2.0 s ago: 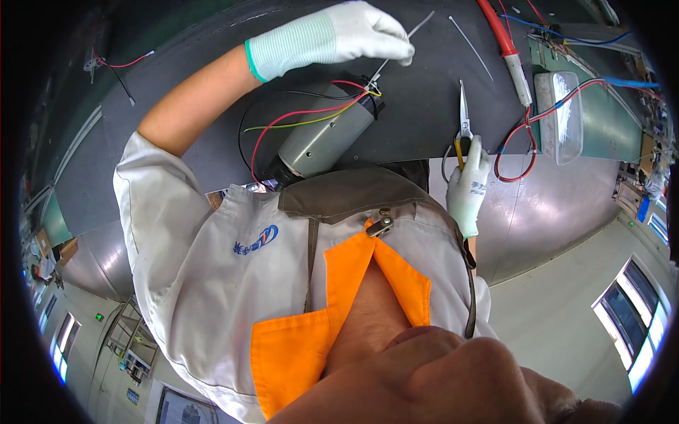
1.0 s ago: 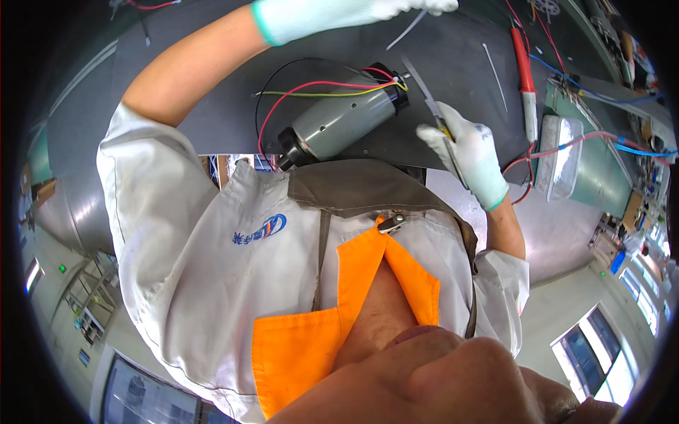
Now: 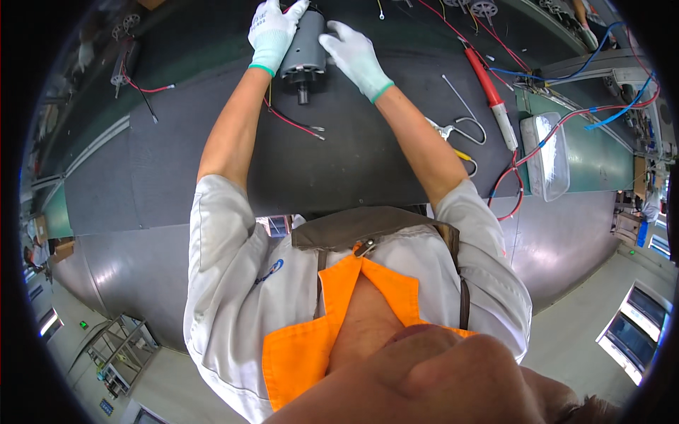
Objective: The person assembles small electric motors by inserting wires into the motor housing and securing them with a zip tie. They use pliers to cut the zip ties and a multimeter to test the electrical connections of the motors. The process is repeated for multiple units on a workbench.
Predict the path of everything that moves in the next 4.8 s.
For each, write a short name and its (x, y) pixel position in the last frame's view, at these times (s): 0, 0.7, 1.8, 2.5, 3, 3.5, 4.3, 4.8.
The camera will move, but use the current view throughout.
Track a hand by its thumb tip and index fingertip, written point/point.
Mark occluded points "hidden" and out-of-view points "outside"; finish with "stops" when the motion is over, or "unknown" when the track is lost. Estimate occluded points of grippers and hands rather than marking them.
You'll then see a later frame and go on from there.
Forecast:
grey motor with black pulley: (304, 48) outside outside stops
red and white test probe: (492, 98) (492, 98) (492, 98) (492, 98) (495, 101) (380, 33) (495, 97) (498, 111)
blue test lead with black clip: (522, 76) (536, 85) (376, 64) (371, 62) (337, 57) (332, 67) (342, 65) (381, 23)
left hand: (305, 6)/outside outside (341, 34)/(356, 33) (343, 38)/(358, 39) (307, 34)/(326, 35) (302, 47)/(318, 43) (310, 41)/(331, 48) (239, 56)/(230, 52)
right hand: (326, 42)/(331, 38) (528, 83)/(536, 82) (380, 67)/(374, 60) (376, 62)/(370, 58) (486, 110)/(498, 94) (414, 43)/(404, 40) (500, 124)/(508, 102) (435, 58)/(434, 31)

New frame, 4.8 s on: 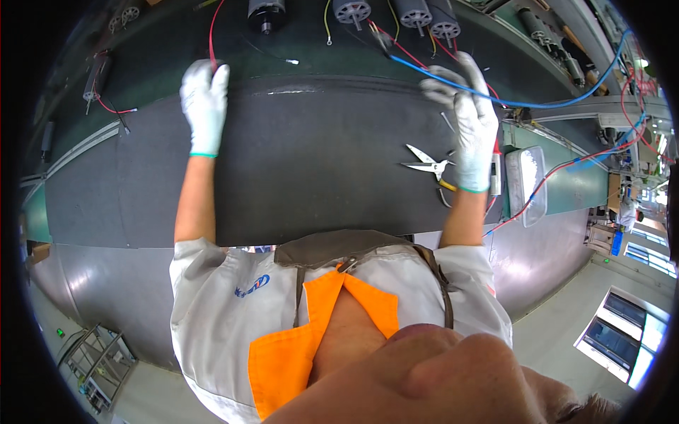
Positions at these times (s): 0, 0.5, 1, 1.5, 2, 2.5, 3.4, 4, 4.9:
grey motor with bare shaft: (351, 8) (351, 8) (347, 3) (366, 50) (335, 159) (322, 150) (336, 187) (332, 184) (337, 190)
scissors with yellow grip: (439, 170) (482, 173) (477, 161) stops
blue test lead with black clip: (386, 51) (506, 115) stops
white zip tie: (449, 124) (449, 124) (449, 124) (449, 124) (449, 124) (449, 124) (423, 138) (325, 169) (360, 141)
left hand: (230, 70)/(221, 64) (301, 53)/(295, 36) (279, 65)/(274, 54) (291, 60)/(288, 46) (303, 139)/(307, 138) (315, 108)/(294, 141) (336, 145)/(306, 169) (327, 138)/(316, 162) (352, 143)/(354, 141)
right hand: (447, 103)/(446, 71) (441, 114)/(448, 91) (363, 25)/outside (367, 84)/(375, 70) (373, 208)/(369, 188) (293, 214)/(282, 205) (463, 114)/(453, 109) (338, 195)/(334, 183) (368, 143)/(355, 125)

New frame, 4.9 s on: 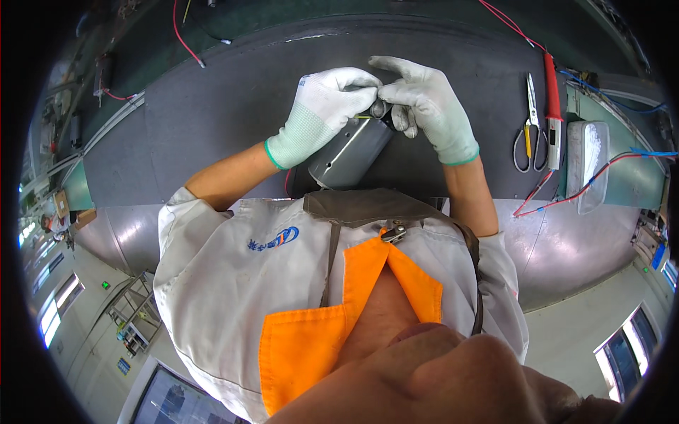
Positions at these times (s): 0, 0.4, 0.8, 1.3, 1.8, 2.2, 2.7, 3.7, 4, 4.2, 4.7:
grey motor with bare shaft: (352, 146) (364, 148) (370, 151) (366, 160) (369, 157) (369, 157) (369, 157) (288, 26) outside stops
scissors with yellow grip: (532, 124) (532, 124) (532, 124) (532, 124) (517, 135) (490, 170) (435, 154) (491, 129) stops
blue test lead with black clip: (568, 74) (568, 74) (568, 74) (568, 74) (568, 74) (568, 74) (568, 74) (568, 74) (568, 74) (568, 74) (401, 93)
white zip tie: (377, 89) (385, 96) (412, 84) (417, 107) (471, 104) (437, 87) (446, 100) hidden hidden hidden hidden
left hand: (369, 92)/(375, 88) (367, 103)/(373, 82) (384, 116)/(388, 107) (375, 134)/(388, 123) (430, 121)/(434, 112) (459, 84)/(453, 82) (456, 92)/(474, 97) (285, 21)/(252, 8) (232, 6)/(237, 1) (254, 72)/(264, 57) (288, 57)/(318, 48)
right hand: (386, 92)/(376, 69) (407, 95)/(401, 86) (438, 62)/(428, 60) (421, 69)/(403, 73) (507, 169)/(520, 146) (474, 199)/(494, 168) (416, 172)/(442, 140) (307, 22)/(315, 30) (387, 26)/(379, 15) (568, 92)/(577, 93) (392, 97)/(386, 92)

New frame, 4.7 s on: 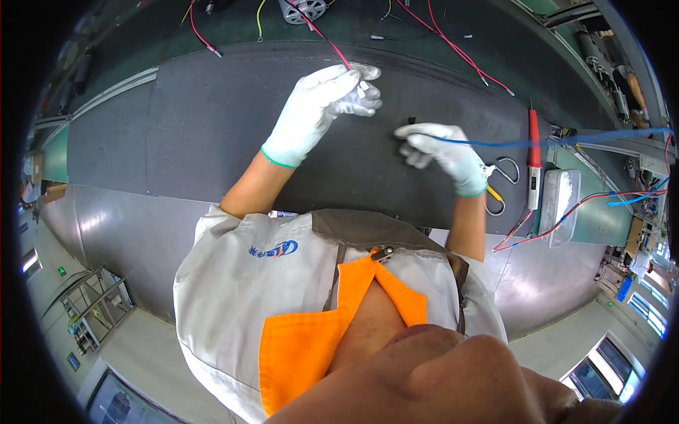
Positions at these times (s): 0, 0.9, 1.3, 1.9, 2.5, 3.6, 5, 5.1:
grey motor with bare shaft: outside outside outside outside outside outside outside (355, 16)
red and white test probe: (535, 159) (535, 159) (535, 159) (535, 162) (368, 39) (541, 165) stops
blue test lead with black clip: (422, 131) (392, 97) (382, 90) (342, 78) (331, 89) (469, 55) (518, 119) (520, 122)
left hand: (350, 74)/(371, 75) (360, 58)/(383, 55) (353, 63)/(379, 63) (303, 48)/(334, 40) (286, 68)/(317, 52) (222, 57)/(192, 47) outside (389, 7)/outside
right hand: (417, 134)/(410, 128) (405, 109)/(391, 59) (387, 99)/(387, 52) (529, 177)/(545, 162) (397, 58)/(381, 34) (446, 43)/(445, 38) (537, 108)/(539, 89) (489, 100)/(491, 80)

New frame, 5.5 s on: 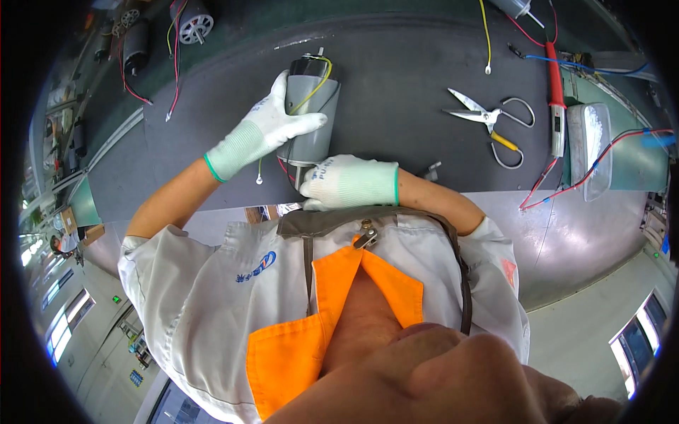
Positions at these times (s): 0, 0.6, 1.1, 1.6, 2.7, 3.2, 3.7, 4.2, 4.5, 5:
grey motor with bare shaft: (310, 114) (311, 119) (311, 115) (326, 147) (311, 154) (315, 155) (318, 156) (321, 157) (323, 159) (335, 153)
scissors with yellow grip: (490, 119) (492, 119) (529, 120) stops
white zip tie: hidden hidden hidden hidden (298, 122) (323, 107) (334, 100) (333, 96) (335, 97) (371, 87)
left hand: (321, 118)/(281, 73) (275, 95)/(281, 79) (291, 73)/(285, 82) (308, 100)/(307, 119) (285, 99)/(298, 117) (311, 105)/(312, 104) (328, 99)/(326, 98) (326, 101)/(329, 94) (334, 104)/(334, 88) (326, 114)/(327, 92)
right hand: (313, 204)/(325, 195) (497, 136)/(507, 108) (593, 120)/(594, 116) (591, 105)/(593, 105) (330, 149)/(320, 139) (350, 98)/(335, 91) (351, 83)/(335, 73) (339, 91)/(329, 63) (338, 101)/(330, 84) (392, 71)/(388, 71)

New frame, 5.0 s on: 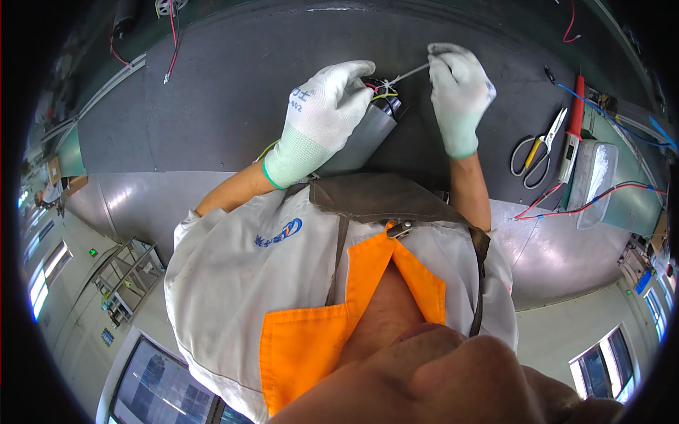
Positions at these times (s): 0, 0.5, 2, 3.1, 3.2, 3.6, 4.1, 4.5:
grey motor with bare shaft: (361, 132) (358, 137) (372, 152) (372, 152) (375, 150) outside outside hidden
scissors with yellow grip: (544, 142) (544, 142) (503, 178) (509, 149) stops
blue test lead with black clip: (551, 76) (551, 76) (551, 76) (551, 76) (551, 76) (551, 76) (552, 79) (445, 114)
white zip tie: (410, 73) (420, 67) (468, 102) hidden hidden hidden hidden hidden
left hand: (360, 90)/(366, 68) (393, 100)/(388, 91) (469, 110)/(463, 102) (305, 156)/(300, 114) (346, 164)/(343, 113) outside (344, 34)/(363, 36) (391, 54)/(412, 57)
right hand: (435, 63)/(431, 63) (450, 51)/(435, 49) (491, 204)/(515, 182) (430, 164)/(425, 161) (402, 157)/(390, 158) outside (605, 112)/(604, 102) (428, 112)/(418, 94)

